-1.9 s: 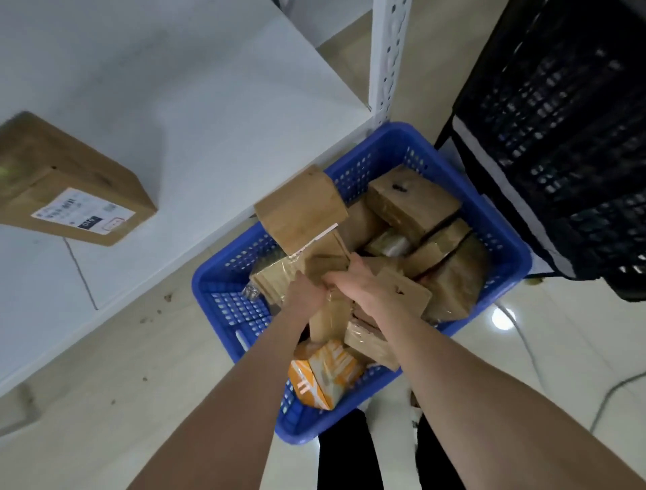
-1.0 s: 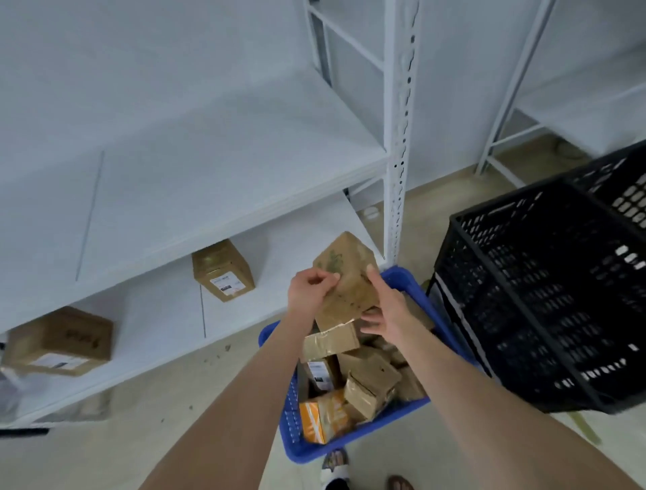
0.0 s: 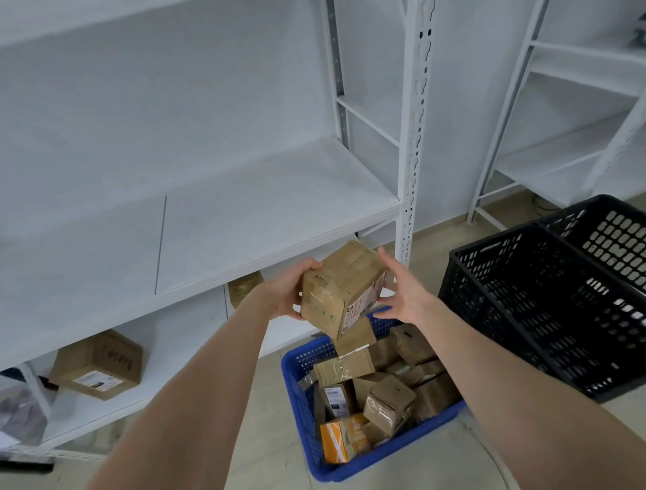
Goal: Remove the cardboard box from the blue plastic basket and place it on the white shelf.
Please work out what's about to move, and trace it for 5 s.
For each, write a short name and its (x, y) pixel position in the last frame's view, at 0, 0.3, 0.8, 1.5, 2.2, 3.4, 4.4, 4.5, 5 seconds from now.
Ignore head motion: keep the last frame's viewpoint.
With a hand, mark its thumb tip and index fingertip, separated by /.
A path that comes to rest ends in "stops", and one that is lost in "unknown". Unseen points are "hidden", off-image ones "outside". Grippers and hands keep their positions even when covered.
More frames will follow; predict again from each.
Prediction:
small cardboard box with green print: (343, 289) (344, 287) (351, 250) (354, 206) (345, 228) (271, 253) (146, 373) (150, 374) (147, 364)
left hand: (325, 265)/(327, 280) (316, 244)/(317, 266) (343, 232)/(315, 213) (344, 210)/(335, 224) (341, 203)/(316, 191) (242, 261)/(224, 222) (104, 376)/(103, 353) (109, 376)/(108, 354) (117, 365)/(116, 353)
right hand: (374, 251)/(377, 264) (375, 256)/(366, 282) (391, 250)/(375, 266) (381, 212)/(387, 227) (363, 207)/(360, 224) (286, 271)/(295, 268) (139, 379)/(156, 377) (140, 378)/(158, 375) (147, 368)/(156, 365)

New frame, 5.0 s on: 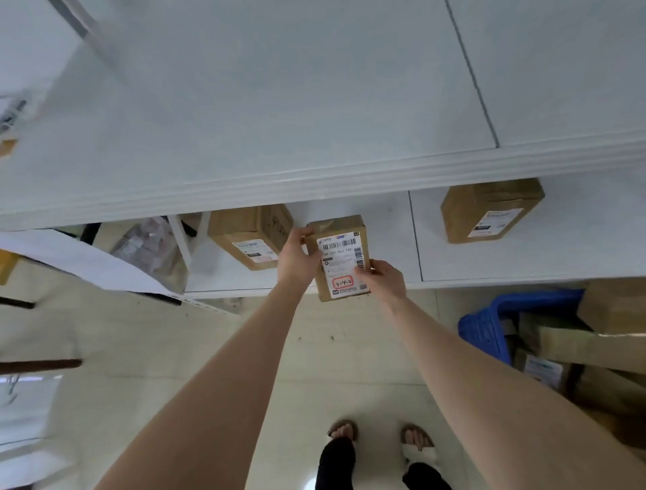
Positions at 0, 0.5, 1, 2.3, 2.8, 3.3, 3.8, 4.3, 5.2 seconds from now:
small cardboard box with green print: (339, 258) (325, 247) (328, 258) (324, 229) (323, 224) (322, 231) stops
narrow cardboard box with white label: (614, 306) (614, 306) (614, 306) (614, 306) (614, 306) (614, 306) (614, 306) (614, 306) outside
left hand: (316, 252)/(310, 232) (304, 253)/(301, 238) (310, 274)/(303, 260) (307, 253)/(314, 224) (310, 249)/(317, 220) (409, 291)/(426, 258) outside outside outside
right hand: (353, 269)/(359, 266) (335, 265)/(336, 255) (337, 278)/(343, 269) (334, 245)/(325, 224) (337, 245)/(332, 218) (436, 299)/(445, 264) outside outside outside

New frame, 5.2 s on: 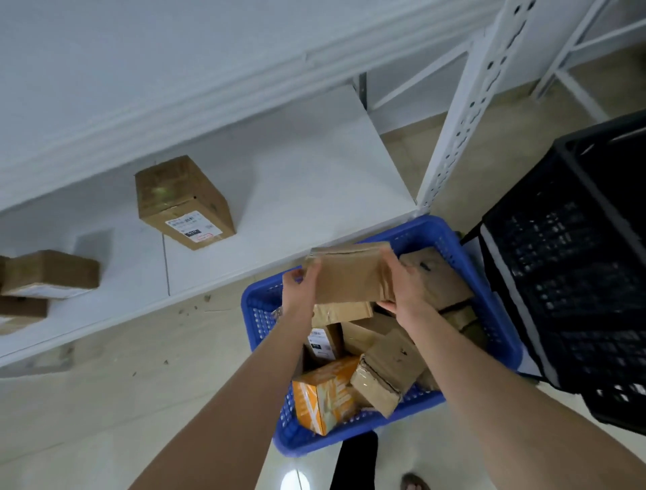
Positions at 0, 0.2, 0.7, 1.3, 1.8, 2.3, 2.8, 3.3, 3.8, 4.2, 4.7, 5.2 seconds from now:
narrow cardboard box with white label: (349, 273) (350, 282) (321, 314) (126, 355) outside outside outside (54, 353) (93, 301) (142, 256) (160, 255) (156, 257)
left hand: (317, 260)/(305, 271) (302, 276)/(286, 291) (200, 407)/(188, 329) unknown
right hand: (381, 251)/(385, 263) (389, 281)/(398, 283) (410, 434)/(396, 320) outside/(199, 389) outside outside outside (10, 429)/(44, 397) (73, 339)/(96, 323) (139, 293)/(154, 278) (159, 287)/(158, 275) (136, 283)/(145, 254)

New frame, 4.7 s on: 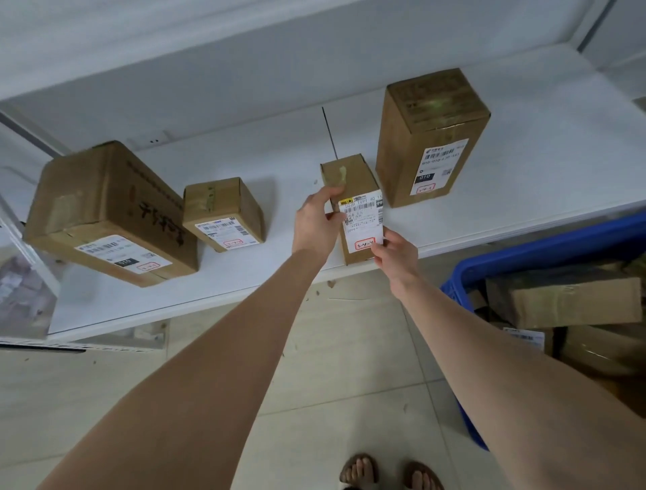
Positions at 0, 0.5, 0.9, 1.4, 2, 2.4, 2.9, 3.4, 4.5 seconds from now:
narrow cardboard box with white label: (354, 208) (361, 206) (358, 198) (350, 176) (350, 168) (345, 179) stops
left hand: (338, 213)/(342, 188) (350, 234)/(347, 194) (343, 234)/(350, 187) (337, 208)/(342, 163) (346, 195)/(350, 156) (513, 240)/(514, 202) outside outside unknown
right hand: (372, 245)/(368, 229) (374, 229)/(394, 190) (372, 217)/(363, 185) (368, 192)/(356, 160) (383, 194)/(384, 144) (550, 246)/(561, 196) outside outside unknown

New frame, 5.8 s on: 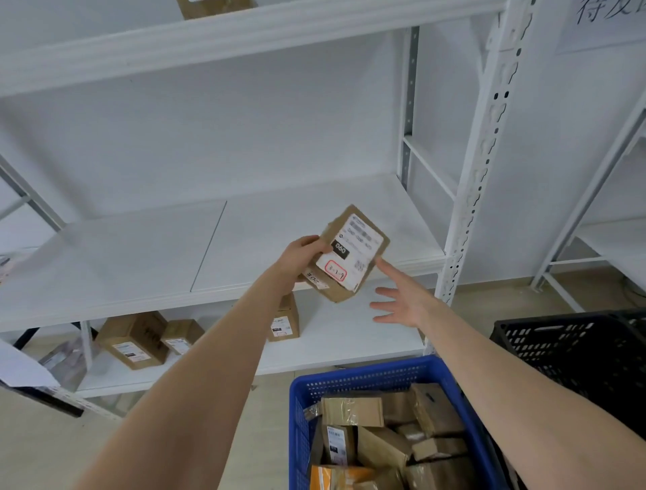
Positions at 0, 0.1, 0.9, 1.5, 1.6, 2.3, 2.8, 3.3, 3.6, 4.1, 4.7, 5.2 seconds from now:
cardboard box with 060 label: (344, 254) (341, 243) (337, 233) (283, 181) (271, 158) outside outside outside outside outside outside outside
left hand: (329, 251)/(327, 242) (328, 248)/(318, 240) (325, 226)/(318, 231) (271, 152)/(243, 138) (256, 125)/(222, 94) outside outside outside outside outside outside outside
right hand: (370, 260)/(380, 271) (358, 268)/(359, 277) (346, 276)/(351, 258) (307, 227)/(312, 206) (298, 209)/(304, 186) (288, 33)/outside outside outside outside outside outside outside

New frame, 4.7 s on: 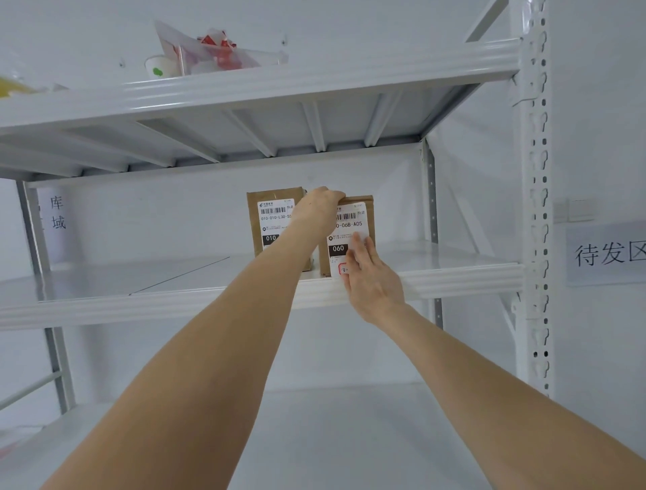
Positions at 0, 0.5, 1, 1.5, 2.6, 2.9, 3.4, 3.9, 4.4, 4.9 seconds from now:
left hand: (323, 205)/(339, 192) (329, 210)/(342, 198) (327, 213)/(344, 188) (325, 306)/(333, 276) outside outside outside outside outside outside
right hand: (345, 265)/(351, 246) (340, 262)/(350, 253) (338, 258)/(348, 253) (346, 321)/(351, 294) outside outside outside outside outside outside

